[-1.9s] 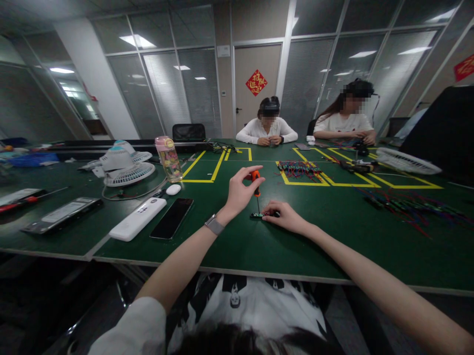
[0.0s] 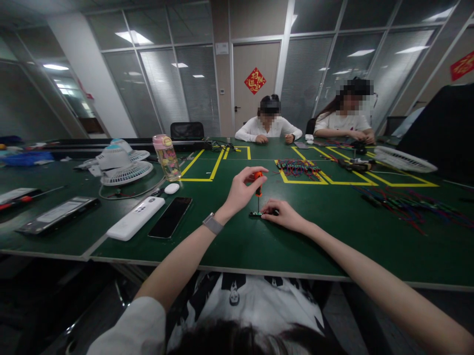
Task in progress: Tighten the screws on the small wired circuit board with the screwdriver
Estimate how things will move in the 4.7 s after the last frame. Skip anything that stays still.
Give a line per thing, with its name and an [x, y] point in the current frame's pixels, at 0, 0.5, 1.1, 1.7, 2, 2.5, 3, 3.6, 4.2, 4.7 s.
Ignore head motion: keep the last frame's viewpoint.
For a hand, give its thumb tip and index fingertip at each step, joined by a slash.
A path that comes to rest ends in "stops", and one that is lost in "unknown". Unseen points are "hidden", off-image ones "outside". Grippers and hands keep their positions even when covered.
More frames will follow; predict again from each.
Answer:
left hand: [265, 178]/[268, 172] [263, 176]/[264, 172] [263, 178]/[269, 169] [257, 174]/[263, 162] [261, 175]/[265, 169] [259, 175]/[264, 164] [258, 173]/[266, 166] [259, 174]/[265, 162] [262, 176]/[262, 166] [263, 177]/[262, 169]

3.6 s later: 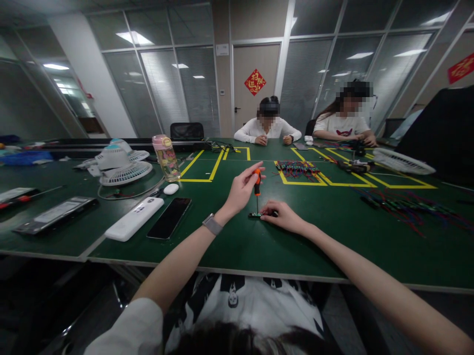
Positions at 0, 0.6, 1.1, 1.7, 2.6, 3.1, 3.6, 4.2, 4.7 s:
left hand: [259, 175]/[264, 163] [261, 177]/[261, 167] [263, 178]/[261, 170] [262, 179]/[268, 171] [261, 177]/[262, 170] [262, 177]/[265, 173] [259, 174]/[263, 168] stops

